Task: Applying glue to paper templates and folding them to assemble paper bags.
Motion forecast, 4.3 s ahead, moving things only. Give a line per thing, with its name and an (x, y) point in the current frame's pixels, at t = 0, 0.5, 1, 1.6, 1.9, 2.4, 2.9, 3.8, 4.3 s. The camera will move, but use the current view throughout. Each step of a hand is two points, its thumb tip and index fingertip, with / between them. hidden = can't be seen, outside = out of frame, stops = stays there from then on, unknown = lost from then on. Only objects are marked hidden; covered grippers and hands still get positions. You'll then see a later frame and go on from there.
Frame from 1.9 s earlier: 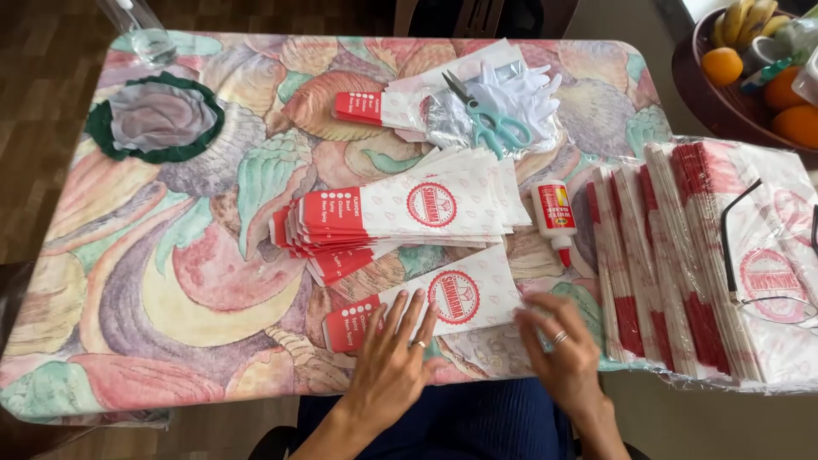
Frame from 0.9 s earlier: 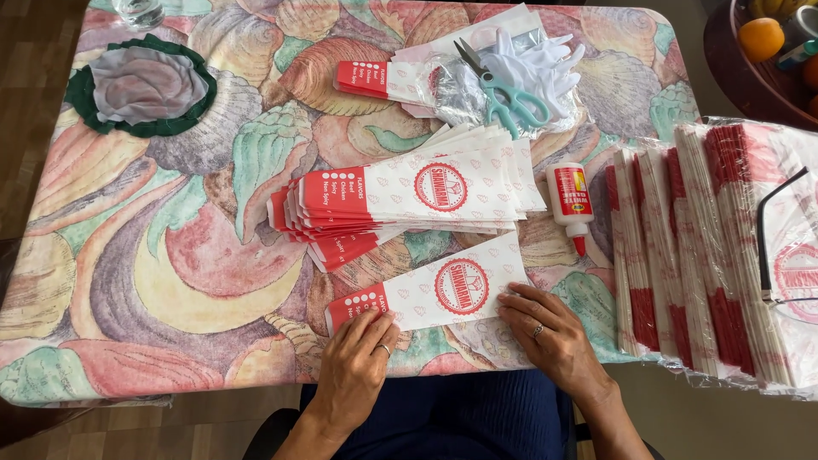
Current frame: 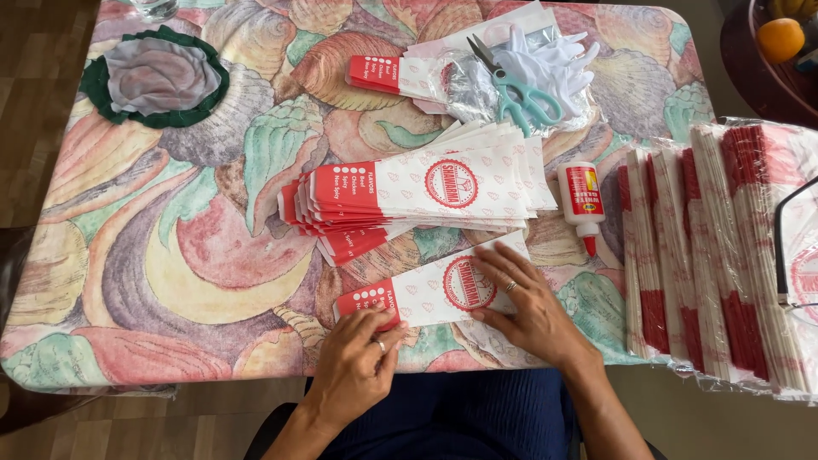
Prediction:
white glue bottle with red cap: (583, 202) (583, 202) (583, 202) (583, 202) (584, 193) (644, 314) (587, 309) (613, 315) (580, 315)
red and white shawarma paper template: (435, 289) (421, 294) (433, 291) (443, 286) (448, 286) (449, 288) (452, 284) (448, 284) (445, 286)
left hand: (399, 341)/(403, 326) (477, 297)/(478, 255) (358, 336)/(338, 293) (358, 331)/(336, 289) (414, 316)/(417, 288) (413, 326)/(418, 302) (413, 295)/(407, 288) (416, 292)/(404, 286) (416, 306)/(410, 298)
right hand: (471, 315)/(471, 260) (485, 314)/(480, 248) (473, 315)/(485, 244) (608, 258)/(586, 244) (558, 213)/(584, 213) (630, 322)/(657, 296) (573, 318)/(601, 304) (601, 320)/(634, 315) (579, 322)/(584, 308)

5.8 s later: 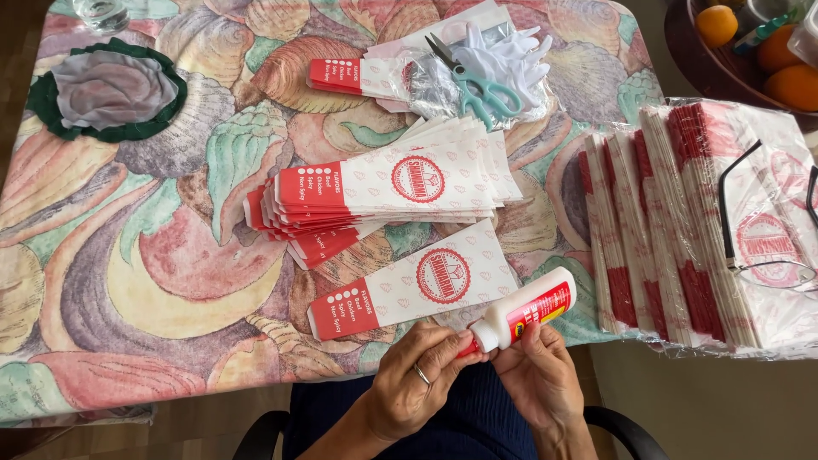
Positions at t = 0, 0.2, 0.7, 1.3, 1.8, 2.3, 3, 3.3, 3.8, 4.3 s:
white glue bottle with red cap: (524, 313) (527, 313) (606, 307) (556, 308) (568, 301) (490, 313) (367, 325) (541, 280) stops
left hand: (478, 355)/(468, 332) (477, 353)/(467, 329) (408, 329)/(402, 303) (403, 306)/(397, 301) (402, 295)/(390, 293) (398, 287)/(388, 287) (396, 276)/(385, 277) (403, 299)/(390, 307) (400, 322)/(406, 318) (404, 338)/(406, 317)
right hand: (532, 324)/(510, 315) (532, 325)/(513, 323) (594, 314)/(601, 303) (541, 319)/(561, 303) (554, 306)/(575, 298) (487, 321)/(509, 305) (384, 333)/(395, 312) (563, 279)/(564, 270) (506, 286)/(507, 280) (472, 301)/(471, 301)

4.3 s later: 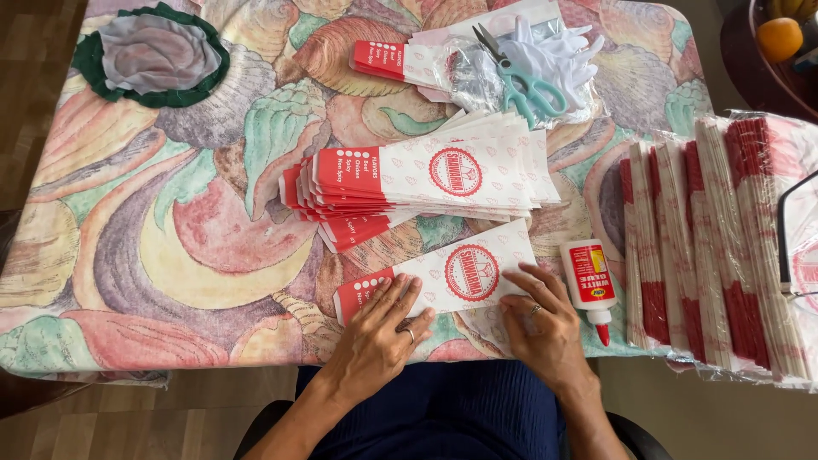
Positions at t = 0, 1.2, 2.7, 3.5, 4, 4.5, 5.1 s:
red and white shawarma paper template: (441, 280) (424, 337) (230, 276) stops
red and white shawarma paper template: (424, 172) (425, 169) (429, 281) (437, 275) (552, 198) (493, 276) (449, 286)
red and white shawarma paper template: hidden hidden hidden hidden (435, 275) (383, 174) (387, 176)
left hand: (427, 332)/(432, 311) (409, 355)/(418, 340) (403, 323)/(408, 313) (417, 323)/(413, 253) (426, 322)/(412, 247) (374, 234)/(333, 162) (438, 302)/(429, 303)
right hand: (500, 301)/(499, 301) (469, 208)/(470, 175) (504, 311)/(501, 308) (507, 304)/(500, 299) (618, 298)/(628, 297) (574, 341)/(577, 336) (585, 293)/(595, 268)

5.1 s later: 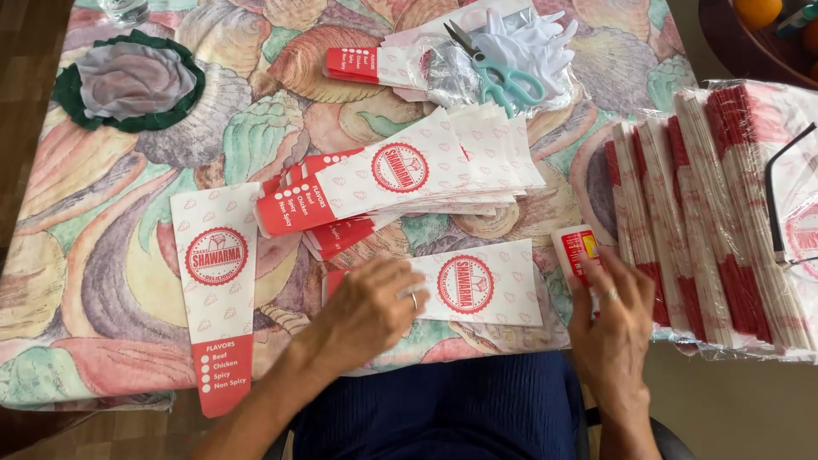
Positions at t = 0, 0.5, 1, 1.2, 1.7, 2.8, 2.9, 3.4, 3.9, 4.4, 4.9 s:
white glue bottle with red cap: (579, 256) (601, 279) (612, 313) (585, 309) (570, 313) (557, 301) (576, 280) (570, 292) stops
left hand: (427, 302)/(418, 303) (410, 323)/(415, 319) (418, 303)/(413, 298) (416, 293)/(407, 296) (413, 283)/(408, 284) (427, 308)/(419, 307) (423, 321)/(413, 309) (418, 308)/(422, 302) (382, 320)/(399, 313) (380, 324)/(391, 312) (378, 342)/(383, 314)
right hand: (577, 282)/(584, 255) (579, 287)/(594, 282) (609, 326)/(635, 310) (579, 318)/(605, 310) (570, 318)/(595, 301) (575, 269)/(579, 267) (588, 252)/(598, 256) (505, 296)/(490, 277) (499, 317)/(492, 310) (500, 313)/(497, 307) (502, 299)/(510, 289)

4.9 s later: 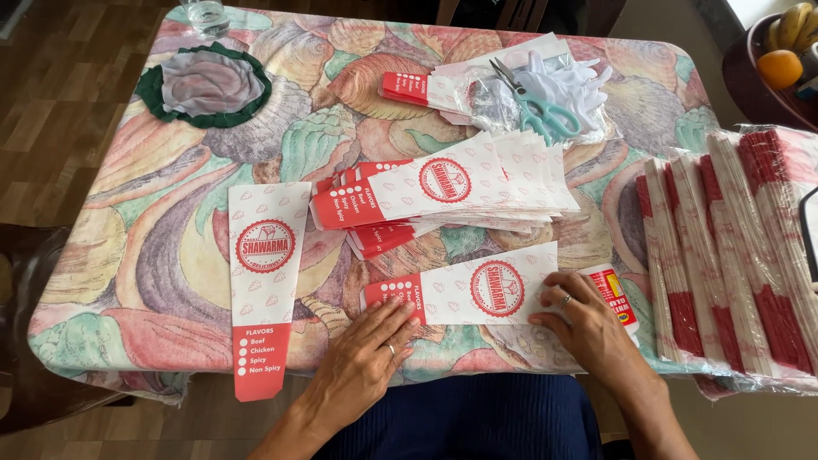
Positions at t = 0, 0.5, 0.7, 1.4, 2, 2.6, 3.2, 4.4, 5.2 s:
white glue bottle with red cap: (611, 298) (611, 298) (611, 298) (611, 298) (611, 298) (611, 298) (666, 323) (517, 335) (617, 313)
red and white shawarma paper template: (465, 291) (464, 289) (463, 287) (454, 294) (434, 375) (259, 268) (268, 269) stops
red and white shawarma paper template: (413, 188) (413, 188) (413, 188) (413, 188) (411, 192) (457, 311) (461, 302) (468, 298) (460, 302)
left hand: (411, 347)/(419, 319) (405, 345)/(411, 317) (404, 338)/(407, 319) (435, 339)/(370, 262) (419, 387)/(440, 355) (280, 286)/(283, 272) (422, 328)/(419, 320) (420, 288)/(409, 292) (411, 325)/(410, 332)
right hand: (532, 317)/(541, 308) (466, 313)/(458, 264) (517, 307)/(532, 254) (525, 303)/(536, 255) (443, 227)/(432, 197) (544, 325)/(541, 304) (666, 328)/(672, 323) (505, 343)/(529, 332) (626, 303)/(650, 297)

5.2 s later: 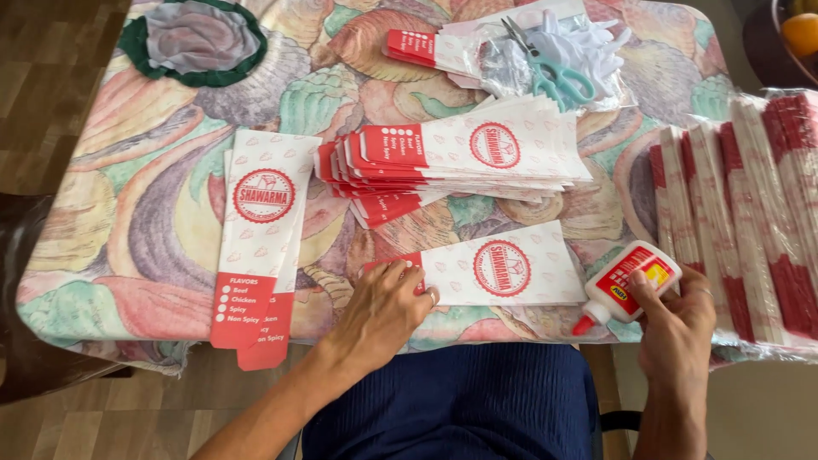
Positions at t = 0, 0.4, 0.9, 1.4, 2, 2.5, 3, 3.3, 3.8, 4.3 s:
red and white shawarma paper template: (469, 272) (468, 273) (472, 272) (468, 271) (473, 269) (471, 272) (424, 306) (247, 244) (265, 248) (265, 248)
red and white shawarma paper template: (464, 146) (464, 146) (464, 146) (464, 146) (464, 146) (464, 146) (473, 155) (481, 259) (478, 270) (479, 271)
left hand: (418, 295)/(418, 302) (419, 305)/(426, 302) (419, 305)/(428, 303) (425, 320)/(431, 298) (462, 287)/(465, 244) (467, 353)/(439, 249) (376, 321)/(383, 312) (221, 261)/(195, 242) (409, 306)/(426, 295) (409, 305)/(424, 297)
right hand: (638, 274)/(662, 268) (542, 302)/(545, 292) (545, 305)/(543, 300) (475, 293)/(470, 237) (497, 301)/(512, 233) (504, 282)/(554, 217) (504, 189)/(498, 171) (521, 290)/(512, 270) (557, 307)/(552, 301) (556, 309)/(552, 302)

